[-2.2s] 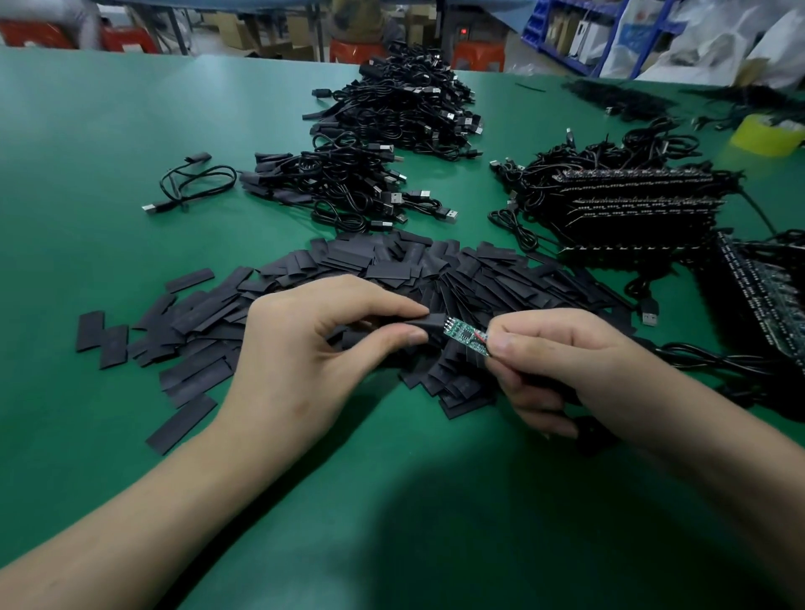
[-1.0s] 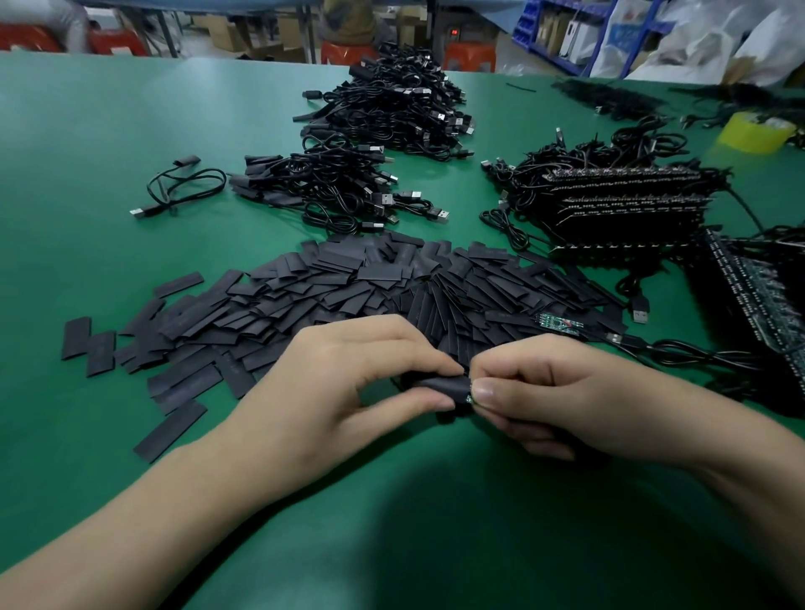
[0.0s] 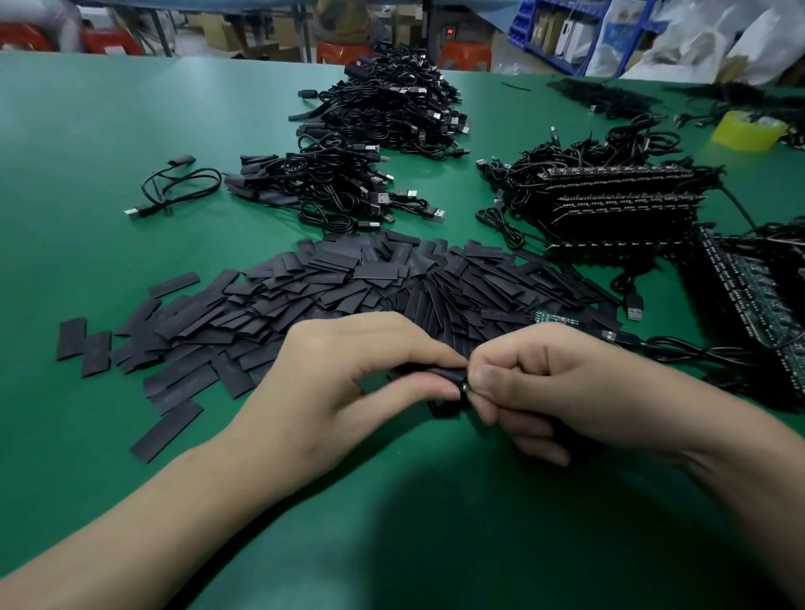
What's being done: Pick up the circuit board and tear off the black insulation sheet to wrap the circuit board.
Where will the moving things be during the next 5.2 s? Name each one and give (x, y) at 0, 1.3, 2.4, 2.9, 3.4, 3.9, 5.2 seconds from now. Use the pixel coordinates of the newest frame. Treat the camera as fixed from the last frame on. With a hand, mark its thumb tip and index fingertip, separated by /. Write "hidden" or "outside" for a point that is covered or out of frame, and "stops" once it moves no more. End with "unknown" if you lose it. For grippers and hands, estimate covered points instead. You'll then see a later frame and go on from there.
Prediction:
black USB cable with small green circuit board: (464, 385) (460, 376) (452, 358) (455, 362) (448, 360) (447, 358) (451, 341)
black insulation sleeve: (438, 375) (429, 370) (417, 353) (419, 357) (411, 353) (409, 352) (422, 323)
left hand: (452, 387)/(453, 368) (449, 376)/(455, 351) (423, 366)/(434, 338) (430, 366)/(440, 341) (435, 363)/(436, 337) (431, 361)/(438, 345) (423, 335)/(406, 303)
right hand: (463, 374)/(486, 423) (451, 368)/(459, 410) (457, 359)/(448, 342) (461, 367)/(456, 351) (457, 368)/(457, 355) (456, 354)/(451, 349) (458, 350)/(456, 340)

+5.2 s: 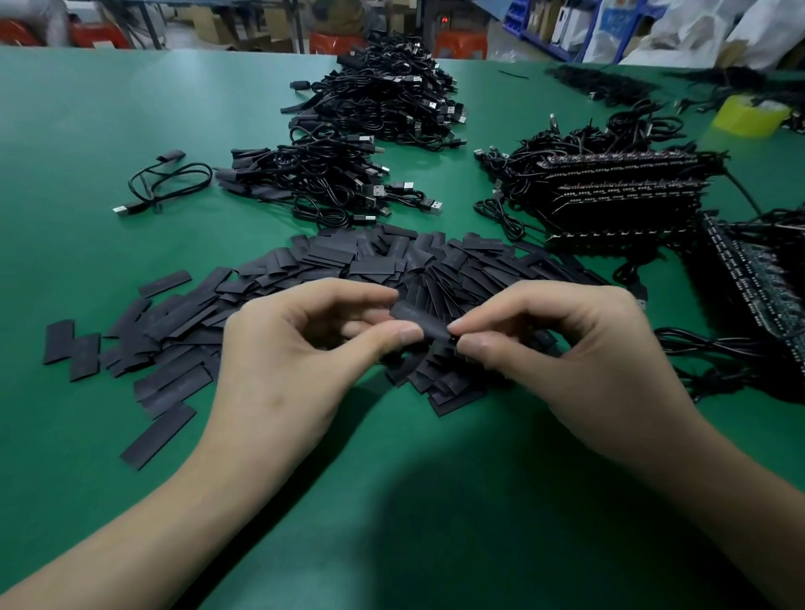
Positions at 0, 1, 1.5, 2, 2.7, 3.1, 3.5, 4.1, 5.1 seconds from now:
black USB cable with small green circuit board: (450, 337) (444, 312) (333, 19) hidden hidden hidden hidden hidden hidden
black insulation sleeve: (420, 319) (382, 280) (262, 25) hidden hidden hidden hidden hidden hidden
black USB cable with small green circuit board: (558, 313) (558, 313) (558, 313) (558, 313) (558, 313) (558, 313) (558, 313) (569, 305) (451, 287)
left hand: (421, 332)/(403, 299) (359, 276)/(357, 272) (390, 299)/(399, 298) (457, 328)/(462, 303) (439, 211)/(432, 222) (186, 150)/(180, 147) (214, 167)/(202, 151) (432, 304)/(440, 294) (465, 330)/(417, 352)
right hand: (458, 347)/(456, 336) (471, 340)/(468, 338) (345, 5)/(344, 11) (348, 138)/(343, 138) (525, 245)/(508, 250) (526, 251)/(508, 255) (560, 232)/(546, 236) (575, 316)/(596, 319) (453, 305)/(480, 316)

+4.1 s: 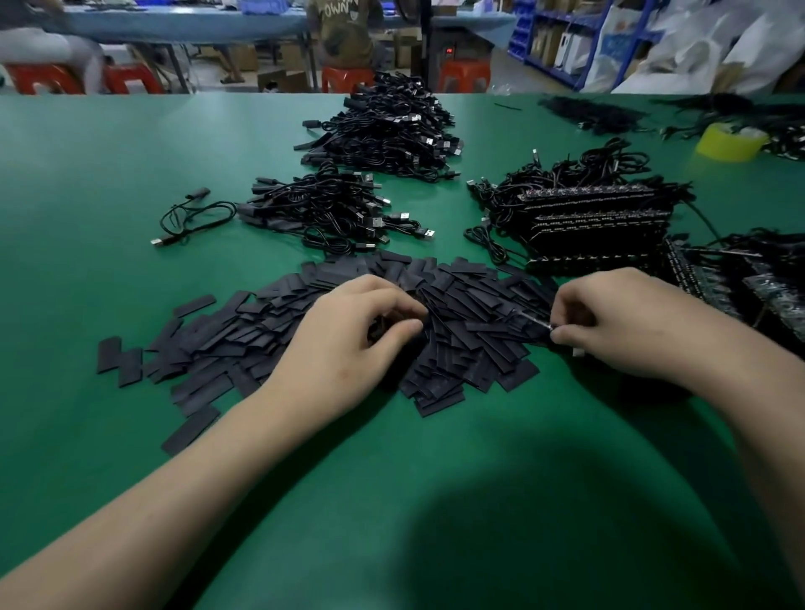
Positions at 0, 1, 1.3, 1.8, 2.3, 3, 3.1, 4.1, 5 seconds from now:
black USB cable with small green circuit board: (537, 322) (430, 308) (438, 292) (426, 314) (420, 319) (412, 342) (413, 350) (423, 361) (422, 347)
black insulation sleeve: hidden hidden hidden (403, 350) (391, 335) (382, 339) (387, 350) (402, 363) (390, 352)
left hand: (417, 322)/(424, 313) (445, 344)/(404, 363) (427, 331)/(400, 345) (416, 376)/(414, 332) (393, 353)/(389, 326) (385, 353)/(387, 327) (383, 357)/(387, 335) (407, 380)/(410, 351) (400, 362)/(407, 339)
right hand: (545, 332)/(561, 334) (433, 322)/(455, 332) (447, 308)/(446, 316) (422, 329)/(426, 351) (437, 315)/(437, 354) (424, 343)/(440, 385) (423, 348)/(441, 389) (425, 353)/(432, 391) (439, 339)/(431, 340)

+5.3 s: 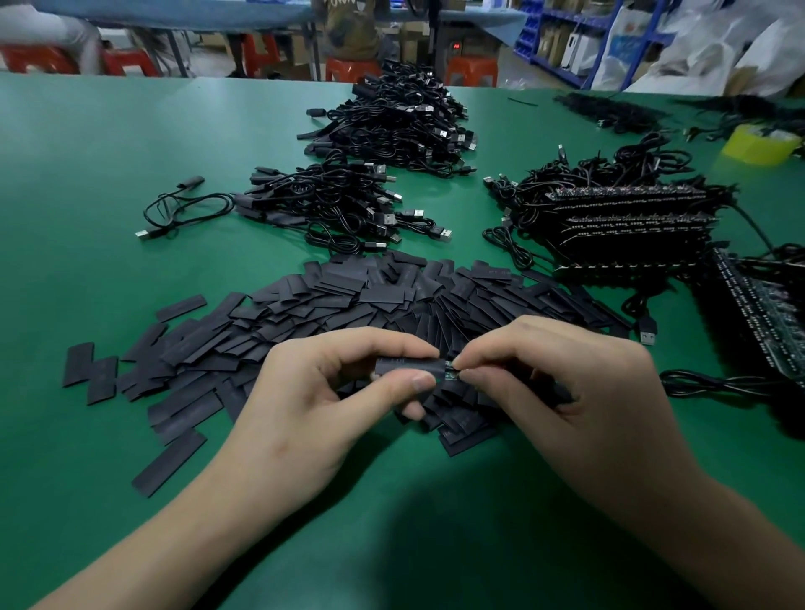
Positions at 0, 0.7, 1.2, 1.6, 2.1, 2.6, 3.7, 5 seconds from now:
black USB cable with small green circuit board: (450, 370) (448, 373) (450, 372) (451, 379) (449, 362) (446, 364) (452, 367) (440, 386)
black insulation sleeve: (410, 369) (407, 370) (409, 369) (413, 372) (408, 358) (411, 336) (425, 339) (435, 357)
left hand: (428, 380)/(433, 350) (426, 378)/(434, 345) (426, 376)/(436, 342) (431, 381)/(441, 345) (426, 374)/(434, 329) (421, 362)/(400, 314) (449, 385)/(416, 317) (442, 393)/(439, 326)
right hand: (474, 364)/(465, 367) (473, 368)/(463, 370) (475, 362)/(463, 365) (471, 366)/(460, 371) (476, 370)/(462, 372) (459, 369)/(436, 358) (460, 367)/(442, 361) (462, 378)/(448, 368)

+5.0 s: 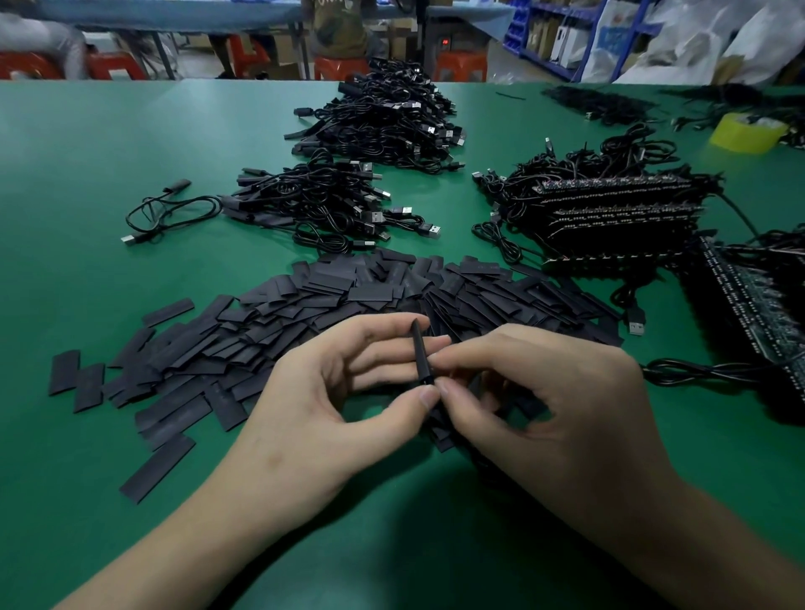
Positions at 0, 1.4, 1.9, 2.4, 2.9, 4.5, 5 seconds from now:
black USB cable with small green circuit board: (428, 381) (470, 300) (321, 157) hidden hidden hidden hidden
black insulation sleeve: (421, 352) (458, 125) (289, 118) hidden hidden hidden hidden
long green circuit board strip with black cables: (613, 185) (613, 185) (613, 185) (613, 185) (637, 179) hidden outside
left hand: (429, 388)/(426, 321) (497, 326)/(485, 360) (323, 110)/(307, 148) (418, 141)/(390, 134) (592, 181)/(586, 173) unknown
right hand: (449, 372)/(435, 362) (481, 241)/(466, 215) (490, 294)/(478, 286) (497, 288)/(486, 276) (559, 226)/(600, 182) unknown

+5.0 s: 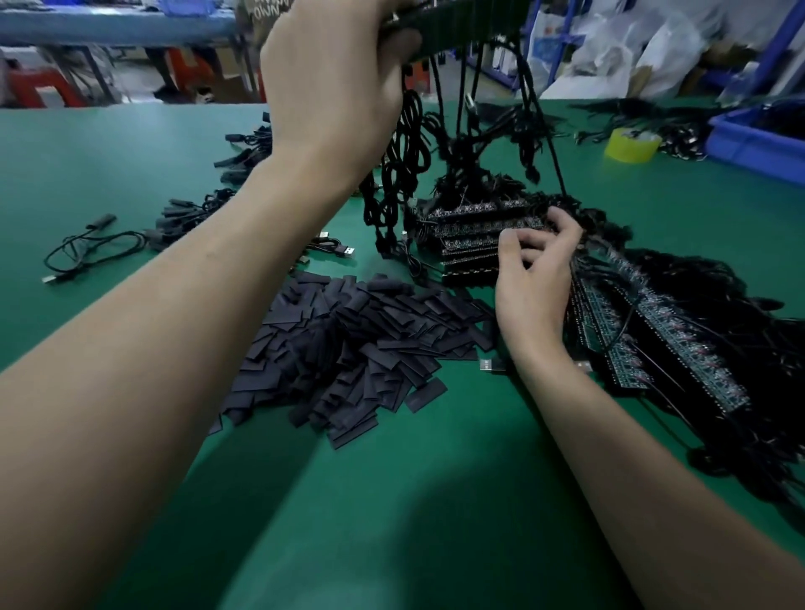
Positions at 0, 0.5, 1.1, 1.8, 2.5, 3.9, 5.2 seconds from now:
long green circuit board strip with black cables: (459, 23) (473, 5) (470, 42) (445, 12) (470, 86) (543, 159) hidden
short green circuit board strip with black cables: hidden hidden hidden (579, 203) (579, 222) (657, 179) hidden
left hand: (409, 10)/outside outside (422, 35)/(423, 12) (400, 0)/outside (431, 69)/(428, 40) (529, 190)/(526, 171) unknown
right hand: (512, 228)/(550, 208) (533, 227)/(555, 207) (556, 154)/(558, 165) (557, 68)/(545, 77) (615, 217)/(590, 212) (639, 126)/(648, 98) unknown

